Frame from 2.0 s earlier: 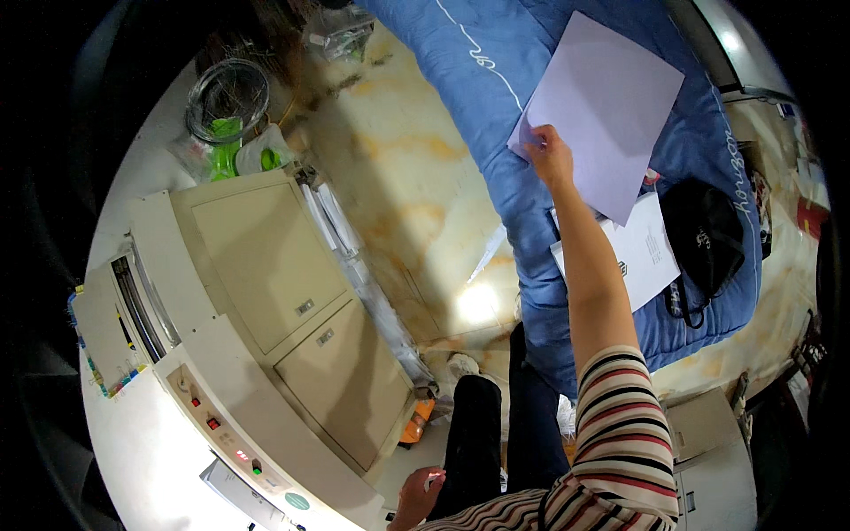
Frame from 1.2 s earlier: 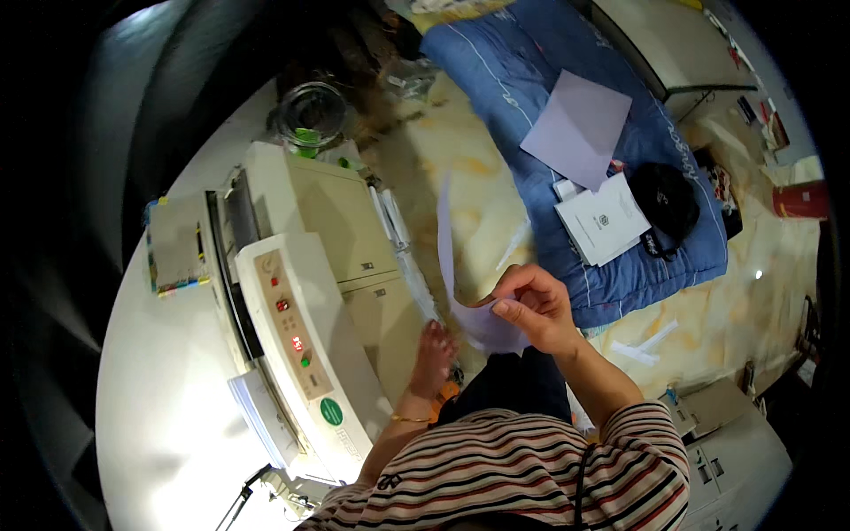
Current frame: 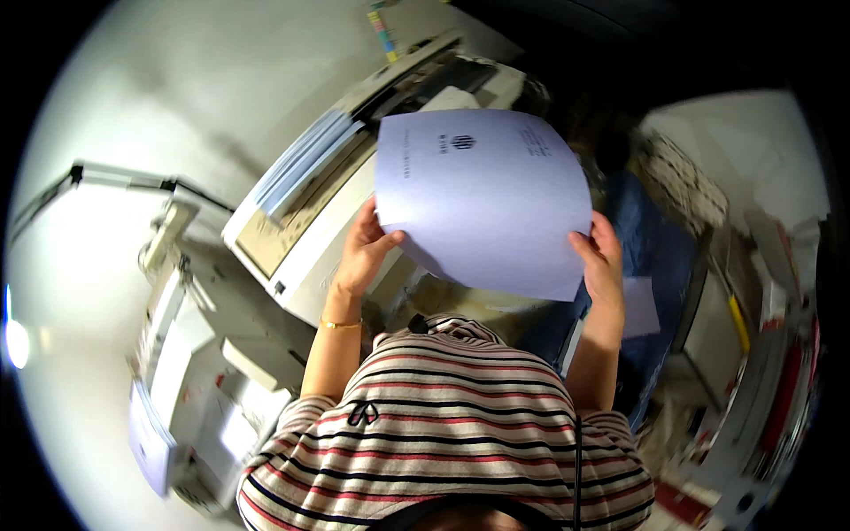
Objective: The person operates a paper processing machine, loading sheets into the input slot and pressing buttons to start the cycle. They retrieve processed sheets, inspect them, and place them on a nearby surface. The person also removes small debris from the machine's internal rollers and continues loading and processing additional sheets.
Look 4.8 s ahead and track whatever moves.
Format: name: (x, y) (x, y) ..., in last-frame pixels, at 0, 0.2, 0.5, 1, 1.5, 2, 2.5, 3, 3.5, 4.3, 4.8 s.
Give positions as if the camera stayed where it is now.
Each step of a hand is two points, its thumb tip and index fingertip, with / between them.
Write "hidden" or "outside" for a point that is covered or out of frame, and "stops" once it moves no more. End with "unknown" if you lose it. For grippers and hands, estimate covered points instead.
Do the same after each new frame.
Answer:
lavender printed cover sheet: (483, 202) (488, 214) (460, 241) (473, 158) (498, 269) (511, 264) (512, 266) (508, 259) (530, 243) (611, 201) (530, 127)
left hand: (404, 232)/(395, 192) (413, 236)/(407, 201) (445, 212)/(462, 197) (517, 207)/(510, 135) (513, 221)/(509, 192) (513, 214)/(512, 195) (516, 212)/(513, 204) (518, 189)/(517, 186) (532, 181)/(527, 182) (498, 168)/(502, 165) (423, 108)/(441, 105)
right hand: (572, 237)/(576, 210) (570, 235)/(579, 210) (551, 226)/(562, 179) (538, 215)/(547, 201) (523, 211)/(532, 182) (539, 204)/(543, 178) (539, 208)/(540, 189) (542, 202)/(542, 187) (608, 203)/(623, 181) (615, 241)/(602, 236) (596, 146)/(584, 146)

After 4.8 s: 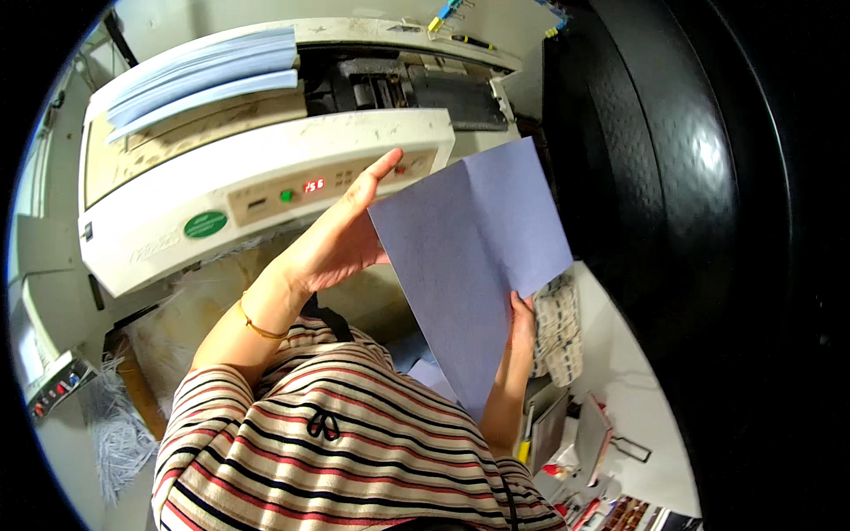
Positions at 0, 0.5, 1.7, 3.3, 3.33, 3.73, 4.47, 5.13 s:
lavender printed cover sheet: (475, 252) (480, 138) (464, 114) (458, 118) (458, 117) (450, 123) stops
left hand: (371, 169)/(406, 159) (405, 82)/(407, 83) (477, 146)/(475, 125) (461, 151)/(459, 128) stops
right hand: (515, 298)/(505, 285) (531, 183)/(518, 178) (511, 123)/(506, 112) (506, 128)/(502, 122) (507, 128)/(503, 122) (517, 164)/(517, 169) (511, 173)/(506, 175) (512, 171)/(505, 174)

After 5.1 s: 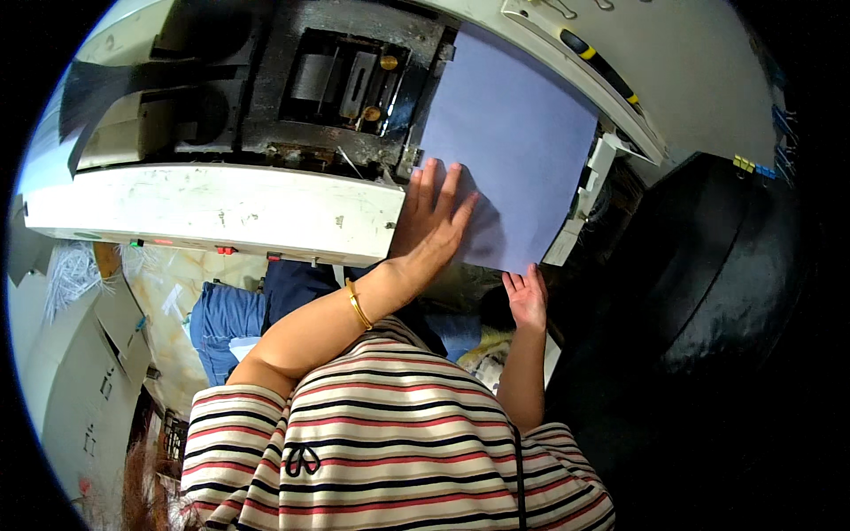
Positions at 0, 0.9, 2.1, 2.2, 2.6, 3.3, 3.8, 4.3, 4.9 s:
left hand: (452, 224)/(472, 194) (453, 222)/(472, 194) (438, 337)/(415, 317) (374, 354)/(337, 332) (30, 254)/(27, 240) (49, 194)/(37, 189) (47, 193)/(39, 187) (50, 186)/(39, 180) unknown
right hand: (534, 267)/(527, 259) (536, 267)/(530, 260) (511, 241)/(534, 218) (405, 250)/(441, 210) (261, 258)/(275, 205) (202, 257)/(170, 229) (176, 262)/(151, 244) (167, 272)/(149, 258) (218, 262)/(218, 252)

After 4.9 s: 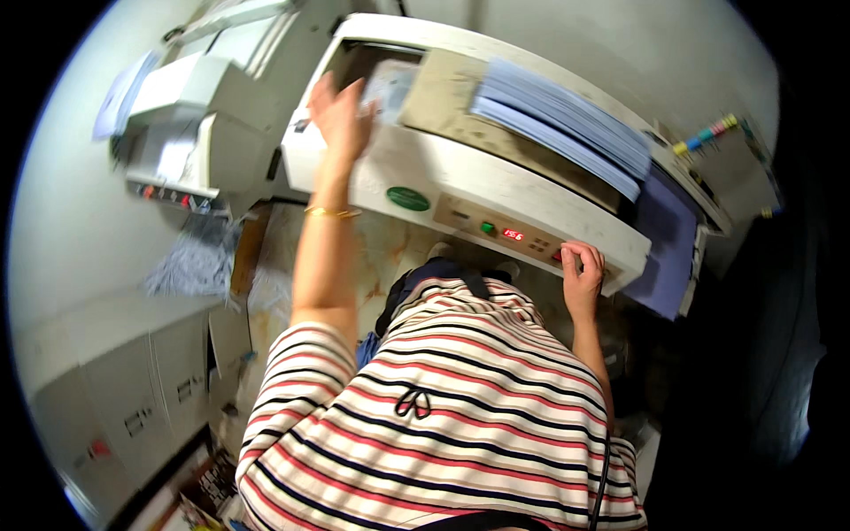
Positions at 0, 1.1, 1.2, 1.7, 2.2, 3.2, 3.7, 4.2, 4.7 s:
left hand: (373, 104)/(360, 81) (514, 57)/(518, 49) (519, 56)/(515, 43) (501, 167)/(508, 157) (505, 179)/(514, 168) stops
right hand: (562, 250)/(563, 244) (455, 262)/(448, 224) (479, 255)/(482, 223) unknown

